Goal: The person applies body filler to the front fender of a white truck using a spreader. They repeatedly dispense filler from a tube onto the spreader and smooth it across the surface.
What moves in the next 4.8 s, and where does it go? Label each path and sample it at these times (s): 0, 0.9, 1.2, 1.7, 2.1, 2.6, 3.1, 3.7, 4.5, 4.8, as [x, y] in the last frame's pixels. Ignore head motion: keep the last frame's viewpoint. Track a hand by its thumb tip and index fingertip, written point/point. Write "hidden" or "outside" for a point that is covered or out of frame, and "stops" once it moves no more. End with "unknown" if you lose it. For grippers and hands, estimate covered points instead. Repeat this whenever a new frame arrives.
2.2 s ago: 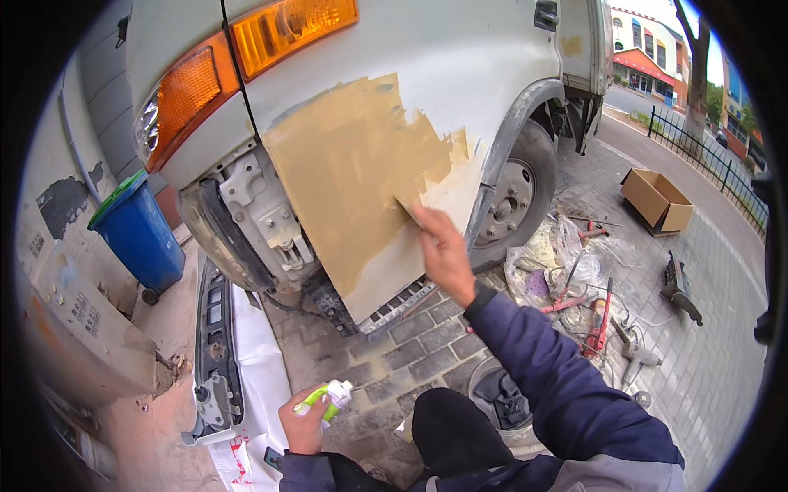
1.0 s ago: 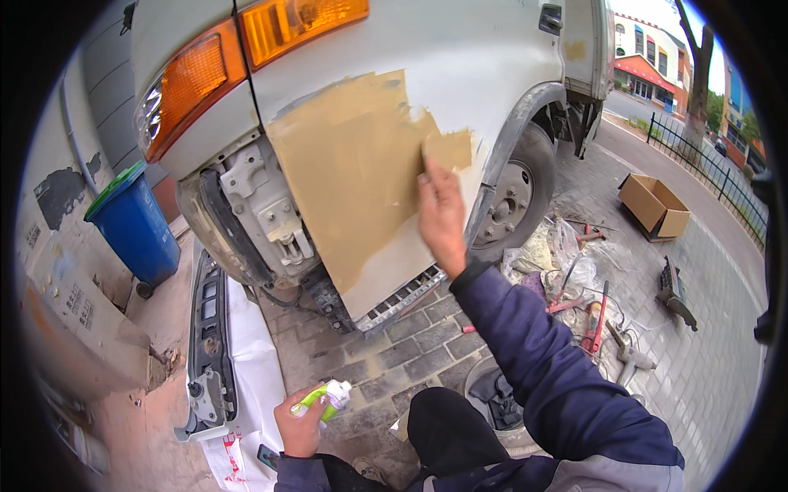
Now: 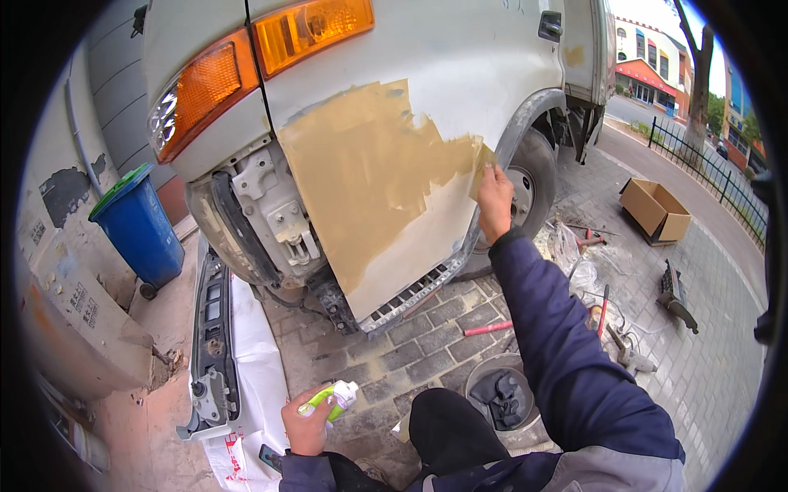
left hand: [330, 399]/[328, 388] [318, 390]/[316, 379] [322, 393]/[319, 383] [323, 393]/[320, 383] [320, 392]/[316, 382] [321, 393]/[317, 384] [325, 391]/[322, 382] [329, 389]/[327, 381] [327, 392]/[324, 382] [335, 384]/[332, 375]
right hand: [488, 161]/[474, 161] [380, 359]/[364, 358] [378, 369]/[361, 368] [390, 365]/[376, 368] [494, 196]/[481, 192] [474, 171]/[467, 178] [489, 165]/[479, 167] [495, 156]/[483, 157] [476, 152]/[471, 151] [457, 173]/[454, 168]

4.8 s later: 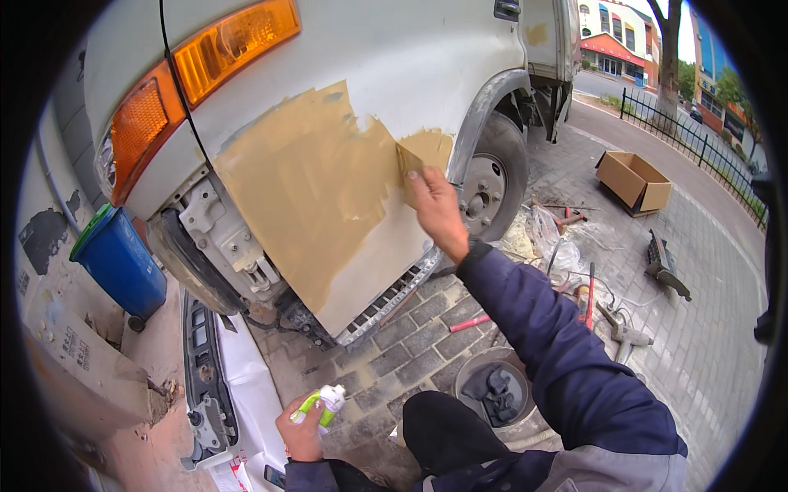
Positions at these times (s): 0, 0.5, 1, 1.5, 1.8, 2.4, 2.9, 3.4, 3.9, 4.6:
left hand: [319, 402]/[316, 393] [315, 408]/[312, 399] [322, 406]/[319, 396] [315, 411]/[312, 402] [316, 405]/[313, 395] [313, 413]/[311, 403] [313, 410]/[310, 401] [319, 400]/[317, 392] [314, 414]/[311, 404] [310, 418]/[306, 406]
right hand: [416, 171]/[413, 166] [403, 160]/[409, 142] [446, 184]/[433, 188] [442, 173]/[435, 173] [427, 197]/[427, 189] [443, 170]/[438, 167] [437, 185]/[435, 178] [361, 276]/[362, 245] [401, 214]/[417, 192] [438, 191]/[436, 183]

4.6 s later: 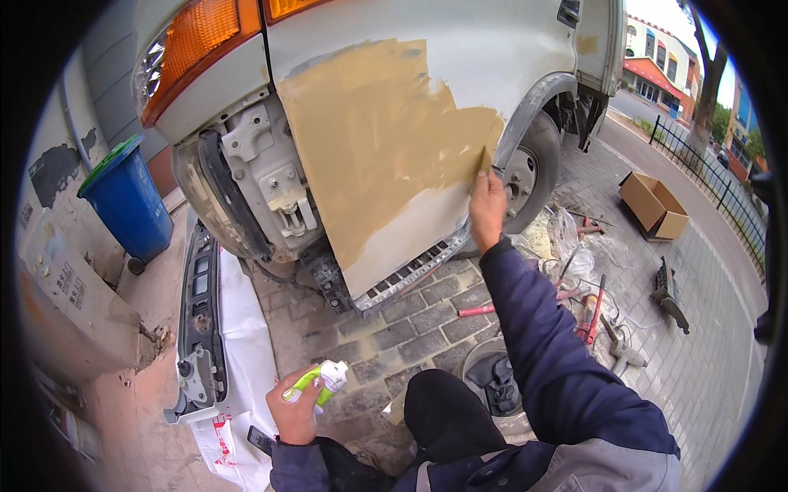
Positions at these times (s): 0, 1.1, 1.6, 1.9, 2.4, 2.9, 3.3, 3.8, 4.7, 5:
right hand: [480, 172]/[478, 163] [484, 154]/[475, 154] [372, 233]/[376, 199] [429, 227]/[421, 226] [486, 183]/[476, 180] [489, 195]/[477, 188] [481, 196]/[473, 190] [469, 223]/[464, 214] [467, 232]/[459, 228] [465, 215]/[457, 211]

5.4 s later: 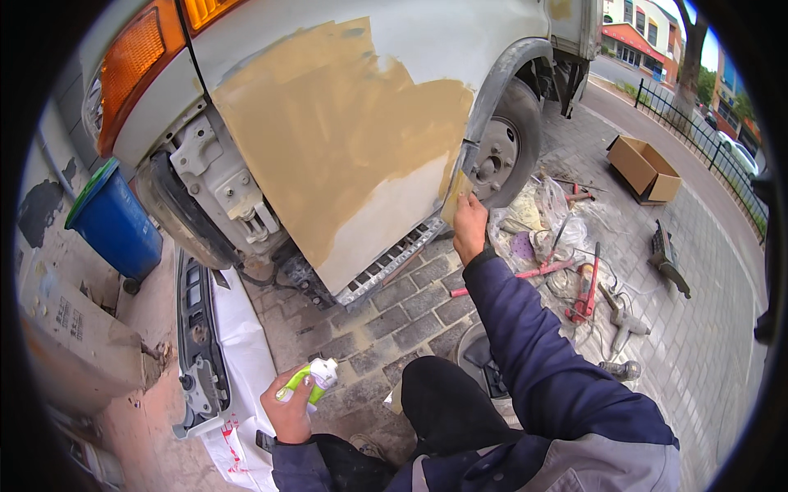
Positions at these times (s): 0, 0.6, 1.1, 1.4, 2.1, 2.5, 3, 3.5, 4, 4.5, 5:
right hand: [461, 190]/[451, 185] [450, 196]/[445, 187] [448, 185]/[446, 176] [449, 177]/[444, 168] [452, 168]/[445, 165] [458, 152]/[450, 148] [470, 161]/[461, 157] [462, 217]/[456, 216] [460, 186]/[452, 180] [465, 196]/[460, 188] [419, 217]/[425, 200]

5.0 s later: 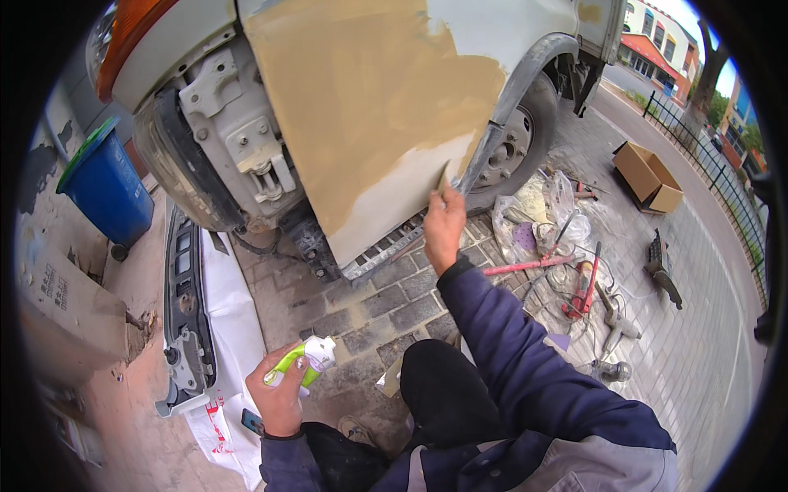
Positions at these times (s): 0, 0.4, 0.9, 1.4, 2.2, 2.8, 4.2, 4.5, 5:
right hand: [434, 194]/[440, 177] [456, 188]/[450, 181] [435, 212]/[428, 211] [420, 211]/[413, 202] [366, 342]/[348, 340] [364, 350]/[347, 349] [375, 243]/[342, 226] [383, 275]/[354, 264] [372, 275]/[357, 270]

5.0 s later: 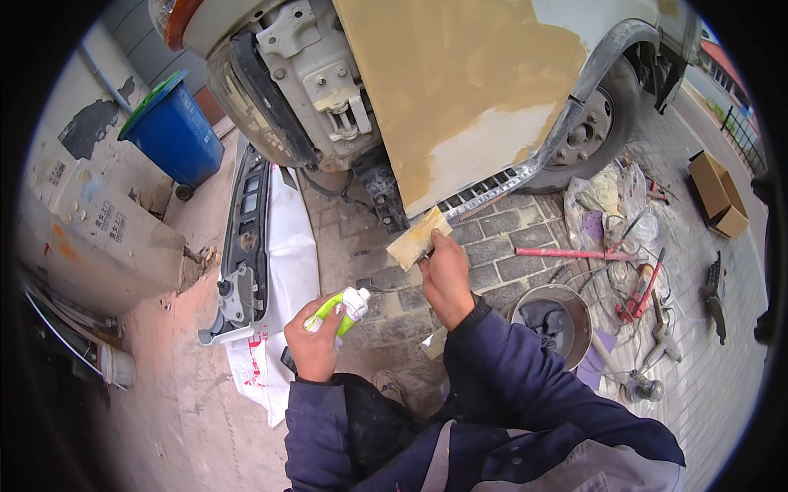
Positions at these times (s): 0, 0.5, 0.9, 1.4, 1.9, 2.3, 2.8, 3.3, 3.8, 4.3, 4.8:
right hand: [436, 231]/[422, 225] [410, 215]/[405, 211] [354, 232]/[346, 232] [439, 224]/[432, 214] [430, 201]/[421, 198] [461, 212]/[453, 207] [421, 191]/[414, 192] [466, 197]/[457, 192] [438, 211]/[429, 204] [470, 174]/[462, 174] [483, 194]/[472, 192]

